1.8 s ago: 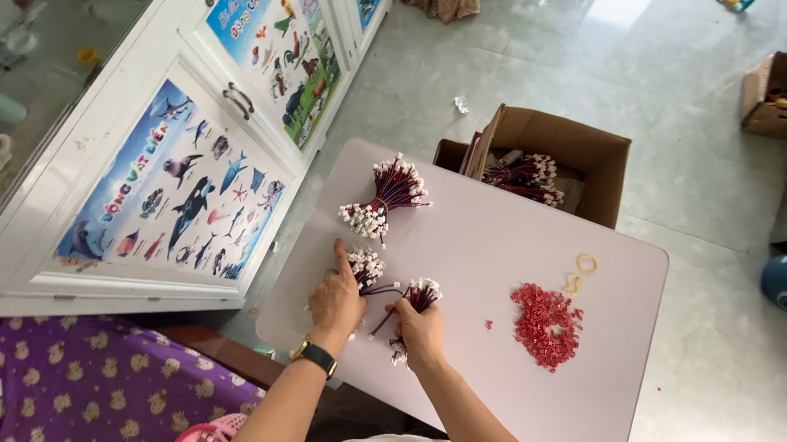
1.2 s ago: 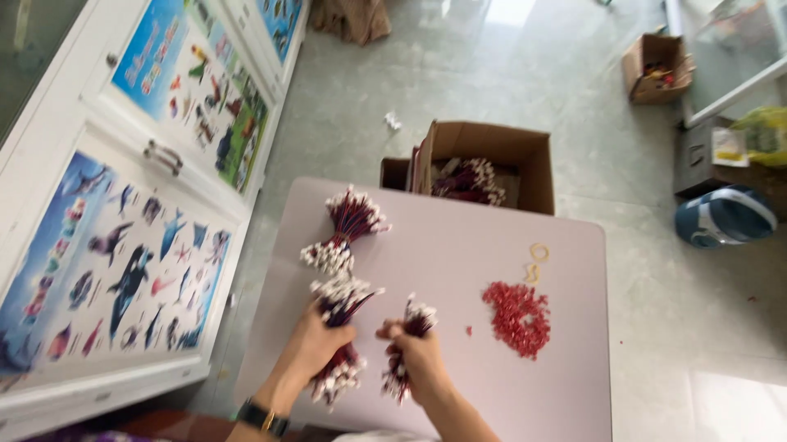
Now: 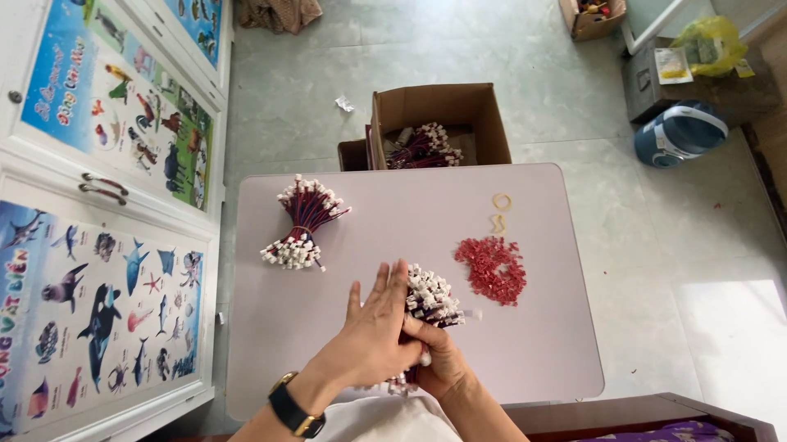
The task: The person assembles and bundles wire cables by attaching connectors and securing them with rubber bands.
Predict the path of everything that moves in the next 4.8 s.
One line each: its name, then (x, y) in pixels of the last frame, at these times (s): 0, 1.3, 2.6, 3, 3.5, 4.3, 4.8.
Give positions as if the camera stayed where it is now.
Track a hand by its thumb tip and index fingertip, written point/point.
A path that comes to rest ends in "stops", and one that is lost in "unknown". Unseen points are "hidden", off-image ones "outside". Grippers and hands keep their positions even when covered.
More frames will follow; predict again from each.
bundle of red and blue wires with white connectors: (418, 329) (420, 381) (425, 371) (426, 374) (418, 371) (419, 367) (428, 367)
left hand: (413, 337)/(392, 259) (451, 313)/(454, 324) (414, 319)/(406, 306) (443, 319)/(436, 308) (438, 302)/(435, 299) (435, 273)/(452, 250) (344, 194)/(349, 186)
right hand: (408, 321)/(388, 317) (428, 393)/(382, 377) (413, 364)/(397, 359) (405, 371)/(399, 357) (399, 386)/(387, 363) (409, 399)/(377, 358) (411, 397)/(387, 357)

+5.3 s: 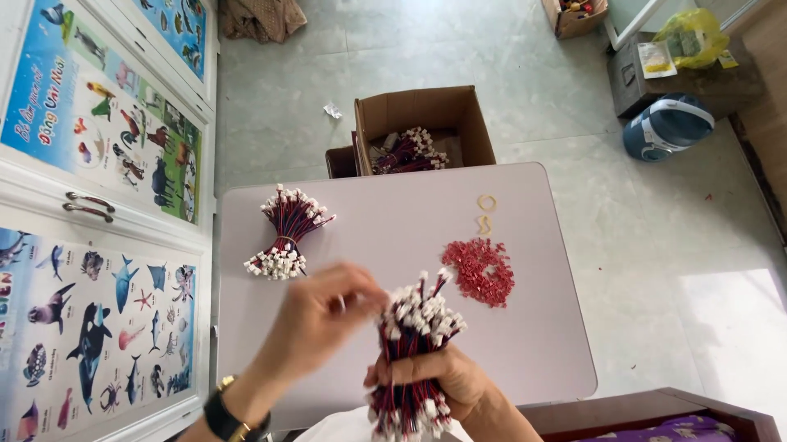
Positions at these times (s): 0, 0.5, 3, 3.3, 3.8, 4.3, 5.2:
bundle of red and blue wires with white connectors: (412, 359) (407, 397) hidden (519, 335) (457, 312) (414, 331) (419, 354)
yellow rubber band: (483, 225) (483, 225) hidden hidden (417, 286) (375, 302) (342, 330)
left hand: (384, 309)/(384, 303) (393, 296)/(444, 267) (472, 225)/(461, 224) (479, 224)/(475, 219) (417, 281)/(417, 269) (370, 304)/(371, 282) (341, 311)/(342, 305)
right hand: (397, 376)/(385, 361) (393, 414)/(377, 390) unknown

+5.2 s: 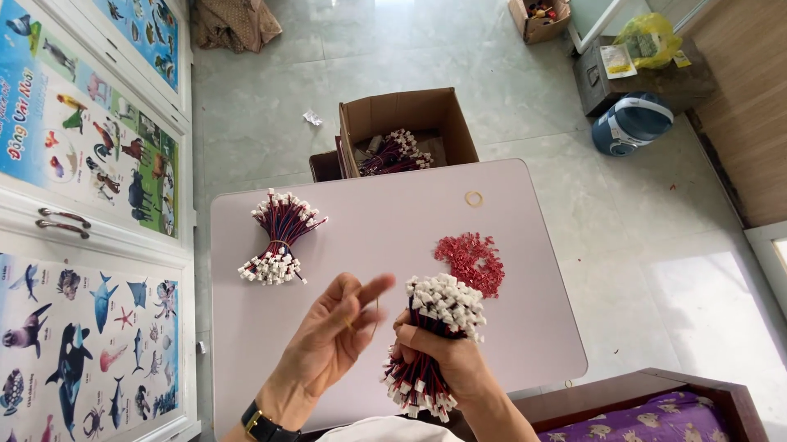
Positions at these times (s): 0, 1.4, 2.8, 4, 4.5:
bundle of red and blue wires with white connectors: (433, 344) (426, 360) (230, 425) hidden hidden
bundle of red and blue wires with white connectors: (280, 239) (280, 239) (280, 239) (404, 288) (398, 301)
yellow rubber band: (357, 324) (431, 349) hidden hidden hidden
yellow rubber band: (279, 243) (279, 243) (279, 243) (406, 281) (403, 295)
left hand: (356, 305)/(355, 300) (457, 398)/(385, 251) (239, 380)/(208, 368) (368, 263)/(373, 269) (389, 303)/(384, 300)
right hand: (403, 332)/(401, 325) (414, 365)/(410, 342) (642, 369)/(634, 367) (402, 290)/(392, 293) (402, 299)/(387, 306)

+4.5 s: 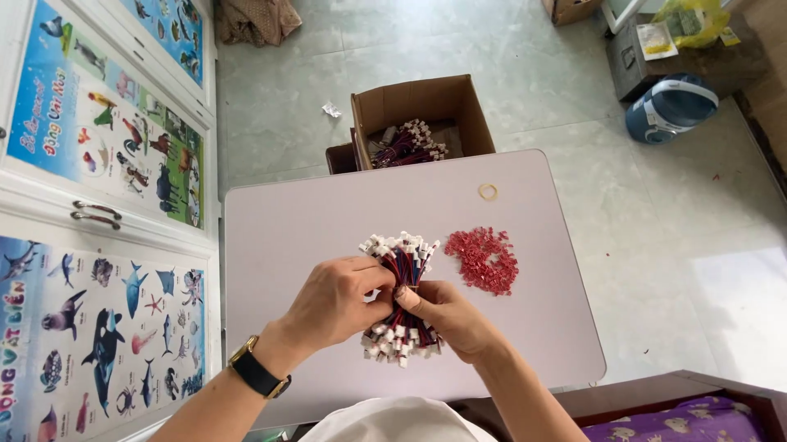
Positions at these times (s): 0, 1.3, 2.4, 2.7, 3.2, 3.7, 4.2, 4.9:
bundle of red and blue wires with white connectors: (401, 295) (441, 302) (385, 327) (409, 309) (370, 270) (374, 258) (375, 245) (365, 249)
yellow rubber band: (405, 289) (379, 286) hidden hidden (330, 228) stops
single wire with white connectors: hidden hidden hidden hidden hidden (397, 278) (396, 260) (409, 316)
left hand: (386, 297)/(381, 294) (376, 270)/(363, 283) (356, 254)/(351, 257) (347, 251)/(338, 249) (375, 289)/(367, 262) (376, 296)/(376, 243) (361, 262)/(368, 228) (359, 250)/(359, 239)
right hand: (400, 293)/(388, 299) (428, 325)/(418, 299) (385, 341)/(381, 301) (392, 306)/(393, 306) (398, 317)/(397, 308) (407, 280)/(405, 282) (400, 264)/(398, 256) (456, 305)/(445, 308)

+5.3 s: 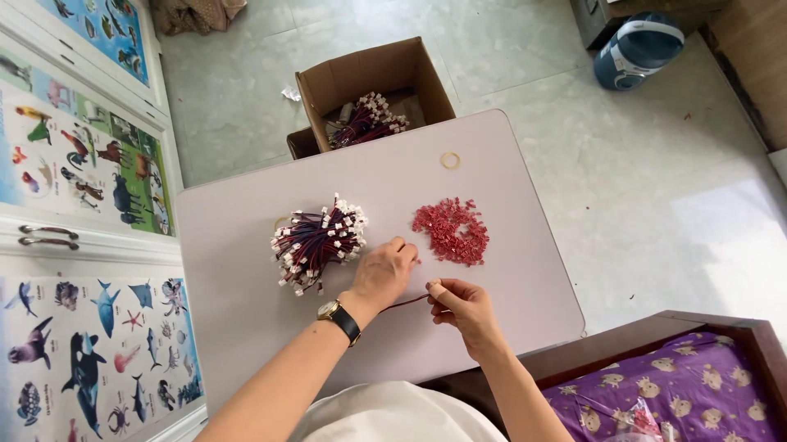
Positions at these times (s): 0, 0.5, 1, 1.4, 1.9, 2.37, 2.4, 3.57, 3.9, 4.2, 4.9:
single wire with white connectors: (403, 302) (400, 284) (369, 288) (371, 292) (366, 292) (316, 248) (305, 241) (377, 249) (397, 251) (393, 275) (383, 284)
left hand: (412, 260)/(410, 260) (406, 283)/(406, 279) (385, 293)/(387, 286) (384, 294)/(387, 286) (378, 291)/(383, 284) (337, 257)/(334, 250) (330, 252)/(326, 246) (426, 251)/(423, 249) (414, 263)/(412, 258) (405, 280)/(407, 271) (407, 290)/(412, 283)
right hand: (431, 286)/(427, 290) (417, 281)/(410, 286) (403, 282)/(401, 269) (398, 281)/(393, 293) (393, 281)/(389, 294) (397, 282)/(390, 284) (399, 277)/(392, 279) (421, 288)/(417, 284) (429, 284)/(425, 279) (422, 283)/(430, 270) (422, 285)/(413, 288)

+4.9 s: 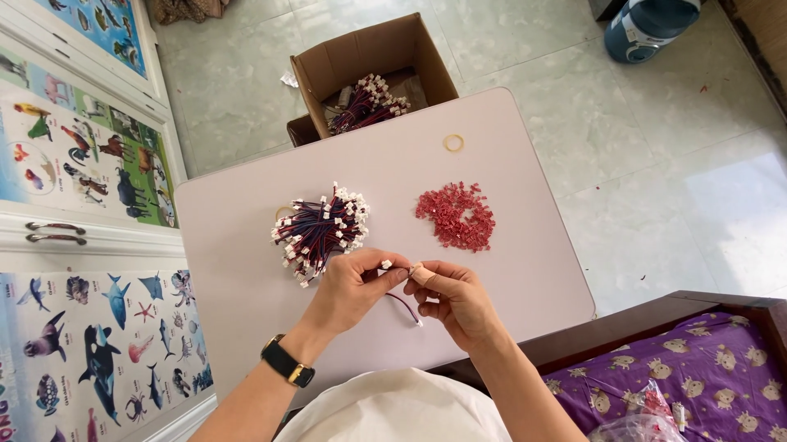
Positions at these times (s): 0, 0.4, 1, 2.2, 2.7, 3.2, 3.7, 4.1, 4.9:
single wire with white connectors: (379, 269) (380, 277) (378, 254) (396, 253) (393, 274) (368, 293) (360, 307) (329, 292) (390, 266)
single wire with white connectors: (403, 303) (403, 303) (403, 303) (401, 299) (410, 283) (389, 288) (380, 297) (344, 284) (386, 257)
left hand: (403, 274)/(408, 267) (395, 277)/(402, 266) (404, 271)/(411, 270) (402, 258)/(398, 250) (410, 276)/(409, 270) (393, 294)/(396, 285) (383, 297)/(390, 284) (350, 286)/(354, 289) (385, 265)/(382, 255)
right hand: (420, 269)/(411, 273) (413, 270)/(404, 276) (417, 267)/(407, 273) (417, 320)/(422, 315) (422, 279)/(411, 281) (413, 287)/(417, 270) (398, 283)/(393, 294) (363, 268)/(360, 271) (402, 203)/(398, 213)

